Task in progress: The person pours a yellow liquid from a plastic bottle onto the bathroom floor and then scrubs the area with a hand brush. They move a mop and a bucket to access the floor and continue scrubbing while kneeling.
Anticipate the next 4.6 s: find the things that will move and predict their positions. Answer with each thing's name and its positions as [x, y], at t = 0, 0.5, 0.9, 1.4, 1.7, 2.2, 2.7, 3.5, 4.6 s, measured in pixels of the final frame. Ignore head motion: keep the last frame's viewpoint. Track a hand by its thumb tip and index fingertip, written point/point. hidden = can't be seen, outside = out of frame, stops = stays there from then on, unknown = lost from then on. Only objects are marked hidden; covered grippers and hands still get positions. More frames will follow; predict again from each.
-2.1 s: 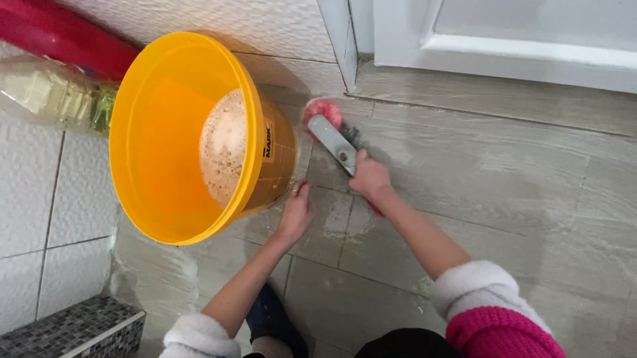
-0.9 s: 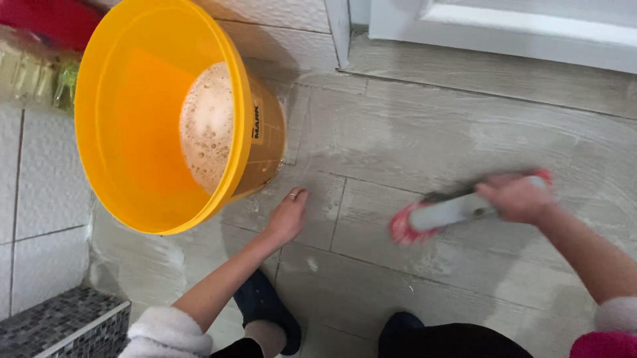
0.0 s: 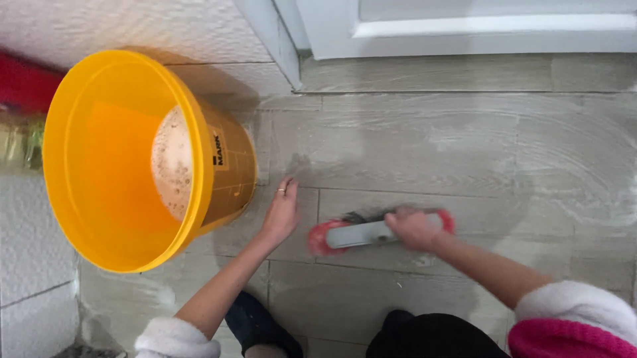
scrub brush with grey back and red and black bristles: [380, 231] [542, 180] [433, 184] [438, 163] [572, 179] [482, 163] [342, 188] [524, 149] [602, 335]
left hand: [293, 205]/[298, 185] [325, 194]/[328, 176] [349, 192]/[352, 174] [362, 171]/[367, 150] [348, 171]/[358, 152] [368, 178]/[371, 159] [351, 172]/[356, 157] [363, 176]/[369, 156] [479, 177]/[491, 161]
right hand: [400, 236]/[393, 221] [534, 209]/[554, 202] [439, 217]/[448, 205] [449, 189]/[459, 174] [555, 205]/[584, 202] [478, 194]/[488, 188] [350, 195]/[351, 189] [526, 175]/[546, 168] [582, 354]/outside

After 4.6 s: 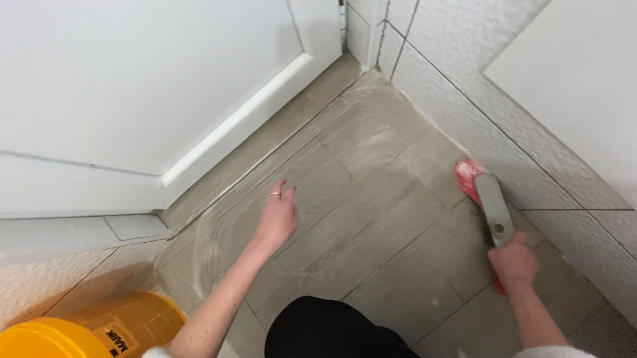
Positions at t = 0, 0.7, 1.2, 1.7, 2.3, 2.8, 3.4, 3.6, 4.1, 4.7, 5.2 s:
scrub brush with grey back and red and black bristles: [496, 225] [405, 164] [488, 226] [488, 301] [455, 279] [443, 262] [449, 265] [458, 276] [491, 251] [383, 323] [465, 230]
left hand: [290, 208]/[292, 189] [333, 181]/[342, 164] [379, 164]/[391, 154] [405, 179]/[424, 180] [379, 205]/[415, 198] [378, 211]/[410, 198] [429, 265]/[420, 250] [442, 267]/[432, 248] [469, 245]/[483, 219] [371, 289]/[383, 301] [436, 219]/[454, 200]
right hand: [496, 251]/[510, 247] [405, 179]/[418, 164] [488, 249]/[495, 242] [469, 310]/[482, 318] [429, 288]/[448, 293] outside outside outside outside outside outside

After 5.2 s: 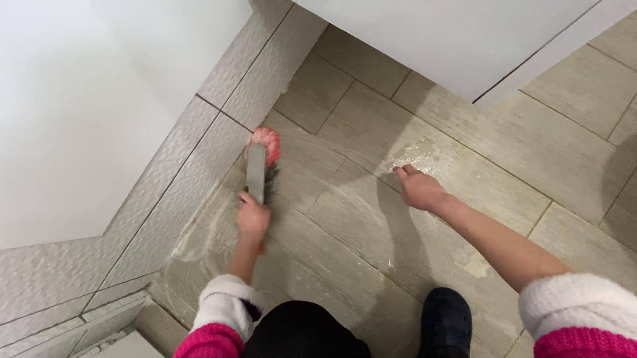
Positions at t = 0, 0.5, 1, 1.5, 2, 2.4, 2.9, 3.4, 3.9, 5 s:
scrub brush with grey back and red and black bristles: [258, 191] [343, 233] [256, 206] [262, 185] [331, 166] [290, 164] [243, 193] [292, 136] [408, 195] [459, 241]
left hand: [263, 207]/[243, 195] [334, 256]/[335, 233] [252, 226]/[239, 211] [270, 199]/[249, 187] [326, 188]/[322, 164] [279, 183]/[277, 164] [241, 216]/[230, 198] [293, 154]/[280, 134] [398, 217]/[386, 192] [380, 162]/[383, 147]
right hand: [407, 190]/[398, 173] [409, 190]/[397, 174] [411, 190]/[402, 173] [417, 200]/[406, 179] [417, 203]/[407, 176] [421, 201]/[412, 174] [414, 205]/[403, 178] [413, 207]/[403, 182] [425, 228]/[421, 200] [431, 259]/[430, 224]

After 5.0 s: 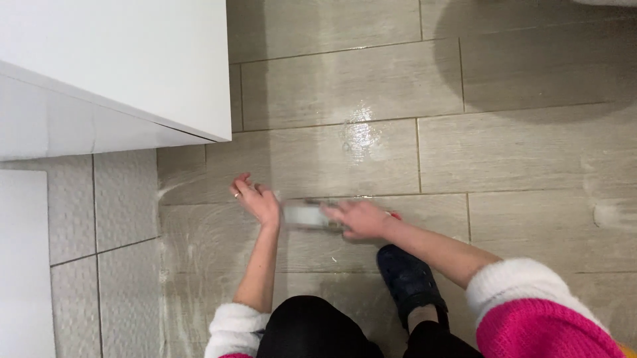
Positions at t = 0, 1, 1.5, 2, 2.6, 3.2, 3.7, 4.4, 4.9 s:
scrub brush with grey back and red and black bristles: [336, 216] [395, 183] [429, 207] [477, 228] [493, 210] [477, 191] [469, 150] [489, 167] [408, 210]
left hand: [257, 188]/[248, 177] [318, 230]/[308, 185] [318, 230]/[308, 184] [318, 229]/[309, 183] [310, 220]/[311, 184] [359, 192]/[366, 177] [348, 191]/[356, 181] [340, 190]/[350, 176] [384, 198]/[393, 185]
right hand: [345, 236]/[324, 209] [399, 203]/[399, 183] [441, 220]/[433, 202] [490, 247]/[478, 216] [500, 221]/[491, 198] [483, 207]/[482, 182] [469, 169]/[478, 150] [494, 188]/[499, 169] [417, 224]/[409, 204]

